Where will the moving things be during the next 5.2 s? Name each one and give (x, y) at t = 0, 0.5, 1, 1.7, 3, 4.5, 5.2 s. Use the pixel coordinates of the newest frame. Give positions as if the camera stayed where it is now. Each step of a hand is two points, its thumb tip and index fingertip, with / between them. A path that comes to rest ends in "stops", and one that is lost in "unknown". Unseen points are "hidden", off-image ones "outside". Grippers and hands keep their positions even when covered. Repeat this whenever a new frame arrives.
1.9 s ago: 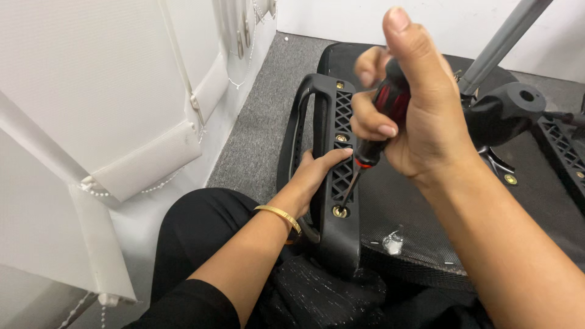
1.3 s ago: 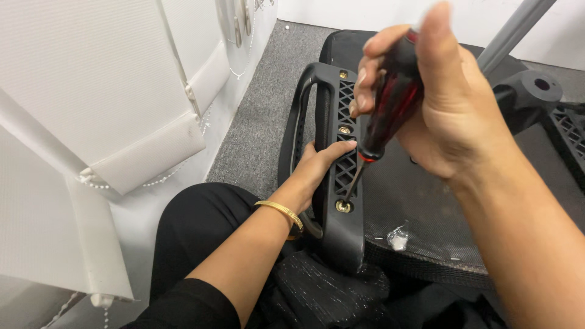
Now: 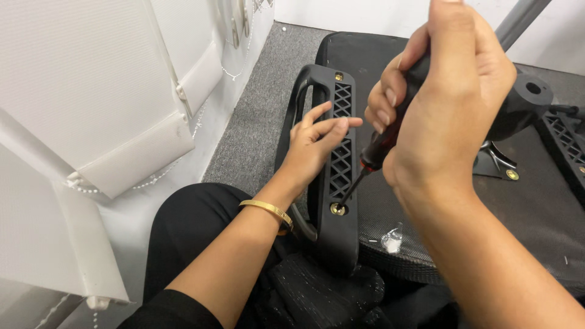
red and black screwdriver: (388, 135) (377, 107) (381, 125) (382, 115) (370, 116) (396, 126) (389, 116)
left hand: (346, 125)/(355, 121) (357, 157)/(359, 135) (348, 148)/(305, 129) stops
right hand: (450, 9)/(415, 73) outside/(399, 70) (409, 52)/(403, 54) (426, 48)/(386, 29) (390, 91)/(389, 31) outside/(434, 65) (416, 27)/(416, 64)

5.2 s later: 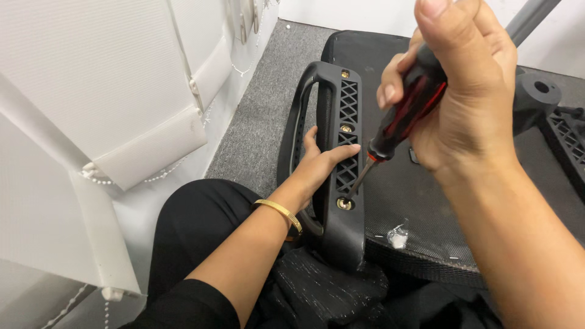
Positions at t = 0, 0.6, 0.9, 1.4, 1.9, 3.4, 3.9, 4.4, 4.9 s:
red and black screwdriver: (405, 114) (416, 118) (425, 122) (421, 125) (412, 116) (411, 132) (418, 126) (408, 125) (416, 124)
right hand: (437, 27)/(433, 64) (489, 10)/(433, 62) (493, 2)/(452, 79) (457, 28)/(441, 77) (414, 51)/(419, 82) outside/(431, 77) outside/(452, 73) outside/(420, 55) (451, 22)/(441, 69)

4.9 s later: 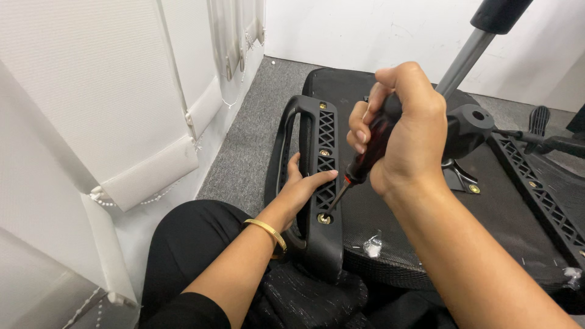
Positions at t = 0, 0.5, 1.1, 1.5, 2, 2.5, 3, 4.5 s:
red and black screwdriver: (373, 148) (346, 142) (341, 141) (359, 139) (372, 141) (366, 142) (374, 147) (370, 145)
right hand: (390, 72)/(387, 105) (340, 74)/(359, 95) (335, 119)/(337, 83) (361, 114)/(367, 82) (366, 115)/(379, 100) (373, 124)/(376, 92) (379, 150)/(378, 133) (372, 133)/(370, 85)

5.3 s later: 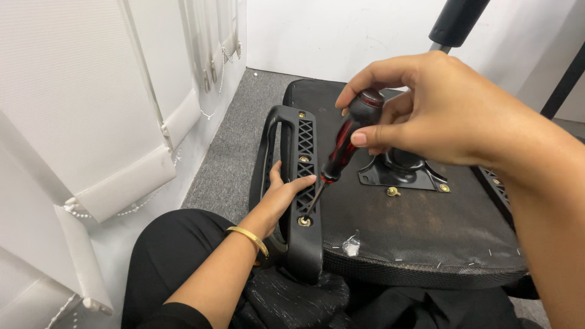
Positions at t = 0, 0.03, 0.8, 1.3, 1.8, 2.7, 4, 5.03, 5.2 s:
right hand: (354, 143)/(343, 109) (353, 142)/(345, 109) (322, 121)/(339, 94) (338, 128)/(344, 94) (345, 135)/(343, 108) (349, 123)/(347, 98) (342, 132)/(342, 102) (364, 142)/(353, 114) (354, 151)/(349, 121)

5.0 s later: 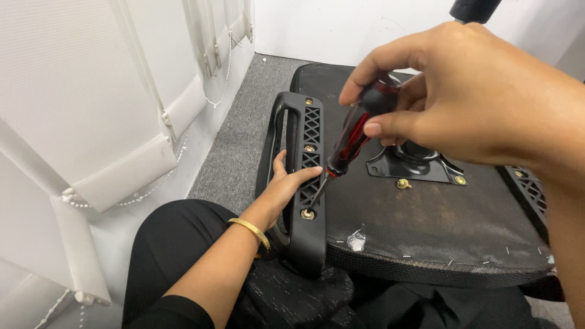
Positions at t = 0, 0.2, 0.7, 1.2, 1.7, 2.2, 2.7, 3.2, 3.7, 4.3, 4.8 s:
red and black screwdriver: (352, 142) (351, 140) (354, 139) (343, 139) (355, 139) (339, 137) (347, 142) (334, 142) (345, 142) (355, 139) (346, 138)
right hand: (370, 131)/(358, 100) (358, 142)/(354, 108) (367, 129)/(352, 97) (352, 131)/(337, 96) (353, 121)/(344, 89) (340, 108)/(338, 84) (359, 123)/(359, 98) (328, 123)/(315, 90) (355, 134)/(349, 112) (363, 111)/(368, 83) (341, 106)/(352, 91)

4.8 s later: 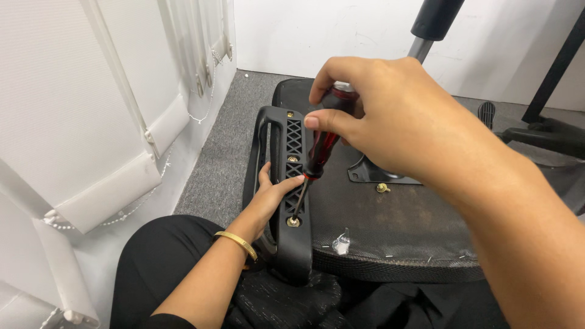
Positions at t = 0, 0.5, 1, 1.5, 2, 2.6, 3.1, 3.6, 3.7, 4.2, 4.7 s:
red and black screwdriver: (322, 148) (315, 153) (321, 154) (329, 154) (332, 152) (332, 149) (326, 149) (308, 152) (310, 151) (307, 147) (308, 143)
left hand: (301, 178)/(266, 166) (300, 179)/(266, 165) (299, 179)/(265, 166) (300, 179)/(266, 165) (301, 179)/(265, 165) (304, 179)/(269, 164) (304, 207)/(316, 215) (297, 233)/(298, 219) (298, 232)/(297, 220) (306, 229)/(292, 218) (311, 227)/(291, 212)
right hand: (315, 119)/(325, 105) (315, 144)/(313, 117) (324, 142)/(323, 119) (321, 146)/(315, 109) (337, 142)/(341, 106) (342, 141)/(334, 109) (312, 122)/(332, 86) (303, 144)/(304, 116) (300, 127)/(304, 111) (301, 134)/(300, 101) (308, 125)/(302, 94)

